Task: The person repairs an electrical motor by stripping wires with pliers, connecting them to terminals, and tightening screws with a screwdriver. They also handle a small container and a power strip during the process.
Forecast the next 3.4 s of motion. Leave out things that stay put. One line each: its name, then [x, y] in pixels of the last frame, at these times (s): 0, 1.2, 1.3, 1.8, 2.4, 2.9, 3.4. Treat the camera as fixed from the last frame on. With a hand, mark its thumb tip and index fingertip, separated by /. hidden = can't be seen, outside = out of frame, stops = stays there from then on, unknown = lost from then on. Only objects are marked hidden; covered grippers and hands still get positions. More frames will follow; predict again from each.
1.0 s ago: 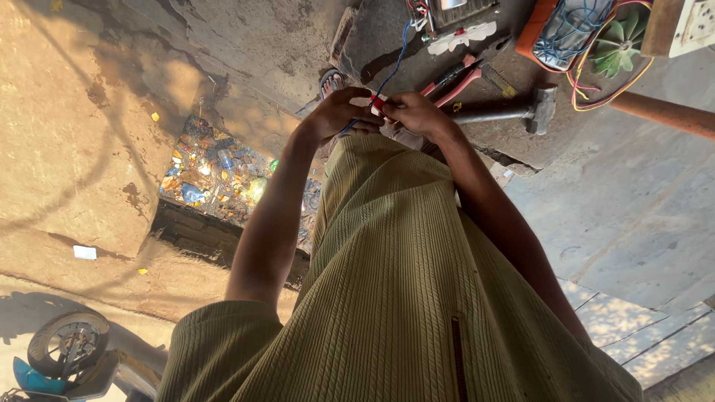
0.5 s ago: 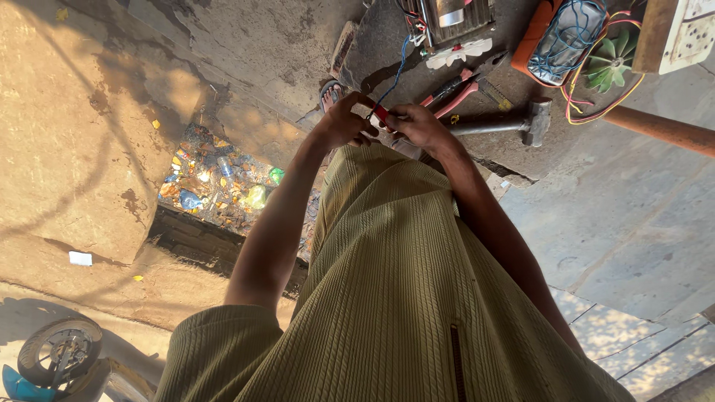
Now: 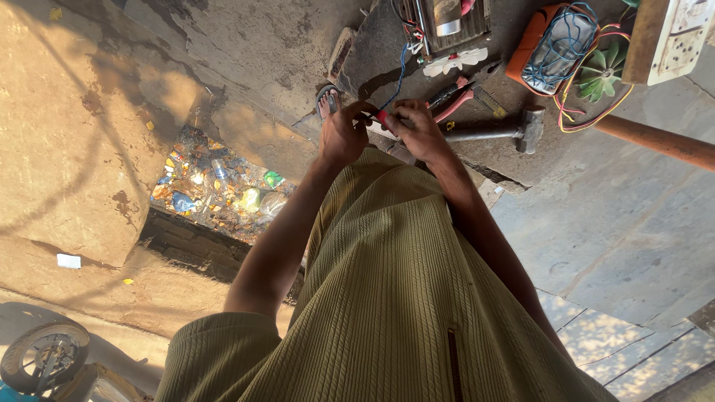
red electrical tape roll: [382, 116] [397, 122] [395, 120] [393, 130] [399, 119] [404, 128] [406, 121]
left hand: [358, 123]/[375, 109] [380, 123]/[382, 115] [381, 124]/[376, 108] [381, 122]/[389, 113] [389, 118]/[383, 104] [389, 119]/[388, 120] [382, 110]/[384, 110]
right hand: [383, 116]/[385, 120] [404, 128]/[399, 126] [403, 127]/[397, 126] [398, 134]/[393, 127] [396, 125]/[394, 126] [405, 137]/[404, 131] [413, 134]/[410, 131]

